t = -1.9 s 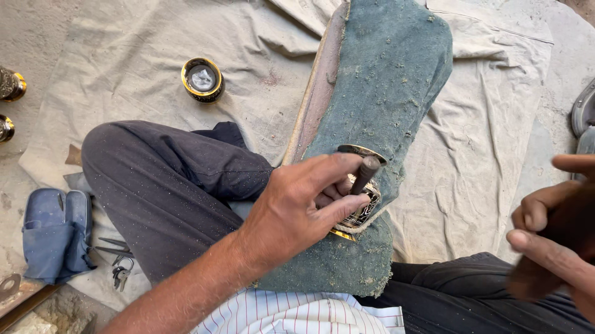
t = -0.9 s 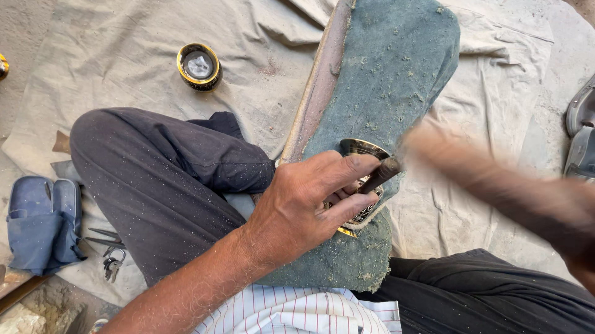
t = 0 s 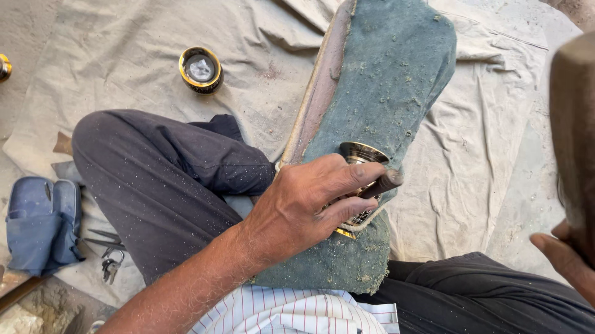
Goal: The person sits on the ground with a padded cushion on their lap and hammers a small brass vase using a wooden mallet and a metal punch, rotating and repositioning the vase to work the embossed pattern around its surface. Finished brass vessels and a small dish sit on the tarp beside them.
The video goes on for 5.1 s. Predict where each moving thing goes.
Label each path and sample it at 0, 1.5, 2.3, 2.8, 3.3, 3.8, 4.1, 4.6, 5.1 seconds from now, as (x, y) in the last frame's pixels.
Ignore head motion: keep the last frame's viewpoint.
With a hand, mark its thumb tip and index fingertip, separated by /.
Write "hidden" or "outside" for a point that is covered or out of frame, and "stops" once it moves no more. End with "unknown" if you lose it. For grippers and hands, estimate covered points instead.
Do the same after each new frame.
wooden mallet stick: (576, 148) (565, 94) (560, 126) (582, 117) outside (543, 181) (559, 241) (517, 185) (525, 189)
metal punch: (379, 186) (370, 169) (375, 170) (376, 173) (378, 174) (376, 149) (387, 159) (394, 166) (399, 166)
left hand: (372, 209)/(381, 173) (371, 196)/(369, 151) (372, 199)/(378, 153) (371, 200)/(381, 156) (369, 201)/(382, 158) (375, 183)/(380, 133) (378, 191)/(390, 147) (383, 192)/(399, 151) (386, 194)/(405, 149)
right hand: (534, 246)/(554, 245) (544, 221)/(550, 191) (540, 208)/(546, 211) (541, 221)/(553, 215) (539, 231)/(552, 213) (497, 224)/(513, 206) (501, 239)/(515, 221) (501, 236)/(520, 214) (503, 239)/(522, 208)

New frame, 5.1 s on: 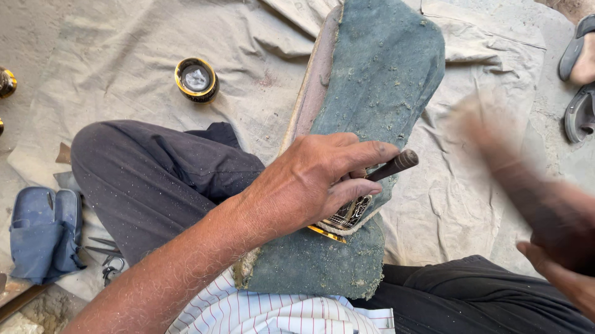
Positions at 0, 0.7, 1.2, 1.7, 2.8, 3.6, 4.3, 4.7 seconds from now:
wooden mallet stick: (525, 190) (512, 196) (519, 188) (513, 202) (503, 151) (521, 141) (517, 174) (563, 211)
metal punch: (390, 169) (390, 167) (389, 169) (390, 175) (363, 163) (368, 169) (368, 173) (344, 137)
left hand: (378, 197)/(394, 152) (378, 196)/(393, 150) (376, 198)/(392, 152) (378, 197)/(394, 157) (365, 190)/(361, 146) (367, 194)/(367, 148) (367, 198)/(369, 155) (348, 171)/(347, 131)
right hand: (504, 241)/(523, 210) (512, 242)/(526, 197) (512, 243)/(530, 216) (513, 246)/(530, 224) (538, 197)/(543, 177) (537, 193)/(547, 191) (556, 204)/(568, 190) (522, 217)/(542, 185)

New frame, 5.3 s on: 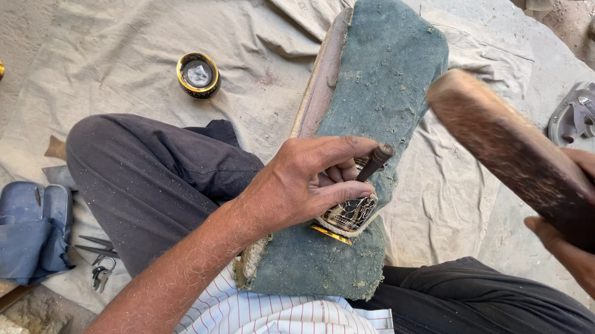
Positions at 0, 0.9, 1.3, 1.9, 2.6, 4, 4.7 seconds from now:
wooden mallet stick: (525, 165) (519, 176) (517, 180) outside outside (525, 211) (490, 228)
metal punch: (372, 164) (382, 171) (378, 171) (378, 169) (374, 165) (404, 179) (410, 181)
left hand: (369, 197)/(378, 151) (371, 200)/(385, 154) (371, 200)/(386, 153) (369, 198)/(382, 151) (368, 192)/(379, 147) (389, 202)/(417, 166) (390, 202)/(421, 168)
right hand: (527, 220)/(539, 195) (548, 221)/(567, 228) (546, 219)/(566, 230) (546, 228)/(569, 224) (541, 222)/(564, 191) (461, 271)/(478, 228) (477, 268)/(499, 231)

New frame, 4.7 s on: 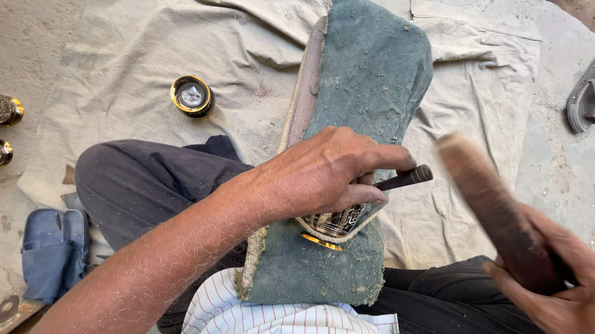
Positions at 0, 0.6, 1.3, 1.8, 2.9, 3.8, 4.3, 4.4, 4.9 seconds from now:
wooden mallet stick: (502, 221) (520, 223) outside (530, 230) (559, 217) outside outside (523, 235) (572, 280)
left hand: (383, 203)/(412, 165) (384, 203)/(416, 166) (390, 207)/(421, 166) (388, 206)/(421, 166) (389, 207)/(427, 164) (389, 206)/(427, 165) (379, 207)/(418, 174) (381, 209)/(415, 179) (391, 210)/(424, 171)
right hand: (492, 264)/(512, 223) (506, 262)/(522, 246) (522, 270)/(542, 270) (516, 266)/(535, 233) (549, 258)/(564, 256) (538, 252)/(557, 260) (535, 256)/(558, 267) (527, 256)/(548, 258) (488, 266)/(513, 246)

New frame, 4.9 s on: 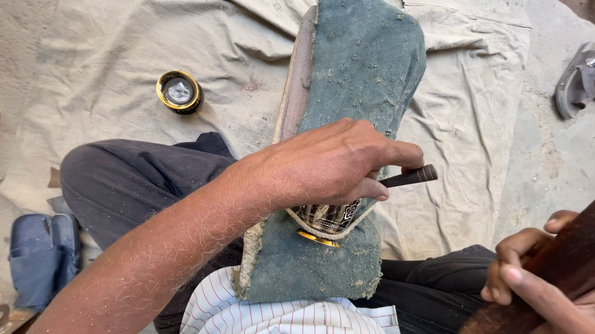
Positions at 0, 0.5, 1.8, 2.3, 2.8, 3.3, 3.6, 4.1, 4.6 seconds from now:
wooden mallet stick: (562, 264) (522, 237) (519, 128) (537, 181) (512, 141) (509, 165) (469, 170) (542, 197) (530, 166)
metal punch: (407, 178) (358, 191) (348, 184) (349, 187) (351, 188) (352, 187) (351, 189) (356, 190) (360, 194)
left hand: (388, 204)/(420, 164) (357, 210)/(362, 173) (347, 206)/(343, 173) (349, 207)/(348, 174) (350, 208)/(347, 175) (349, 208)/(347, 173) (351, 210)/(353, 175) (354, 210)/(359, 175) (353, 214)/(360, 179)
right hand: (482, 254)/(506, 234) (479, 245)/(475, 245) (500, 202)/(488, 205) (505, 203)/(490, 201) (512, 204)/(495, 198) (516, 203)/(500, 193) (532, 221)/(515, 205) (518, 218)/(498, 204) (527, 224)/(501, 212)

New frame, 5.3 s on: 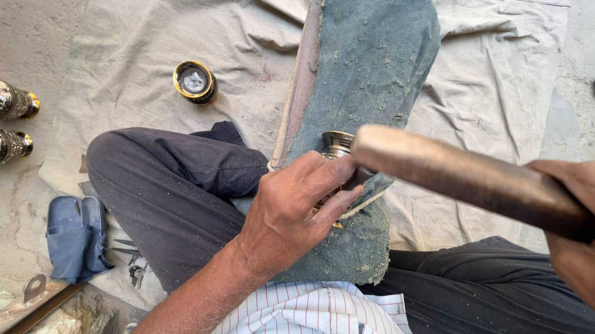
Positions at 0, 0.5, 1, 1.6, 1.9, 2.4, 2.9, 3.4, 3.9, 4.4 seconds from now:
wooden mallet stick: (483, 184) (474, 118) (404, 154) (462, 142) (558, 165) (555, 177) (531, 184) (585, 179) (529, 135) (557, 240)
metal punch: (359, 176) (304, 156) (305, 161) (344, 157) (351, 155) (368, 171) (366, 172) (368, 170) (340, 148) (371, 137)
left hand: (356, 194)/(353, 162) (323, 179)/(316, 138) (304, 184)/(304, 150) (347, 186)/(344, 146) (353, 188)/(356, 140) (362, 198)/(368, 154) (361, 196)/(370, 153) (359, 196)/(372, 153) (348, 182)/(351, 139) (370, 170)/(375, 128)
right hand: (527, 209)/(525, 188) (455, 202)/(465, 178) (383, 222)/(377, 174) (428, 195)/(439, 163) (494, 216)/(517, 165) (586, 214)/outside (585, 208)/outside (583, 207)/(592, 190) (520, 206)/(534, 183) (521, 217)/(534, 174)

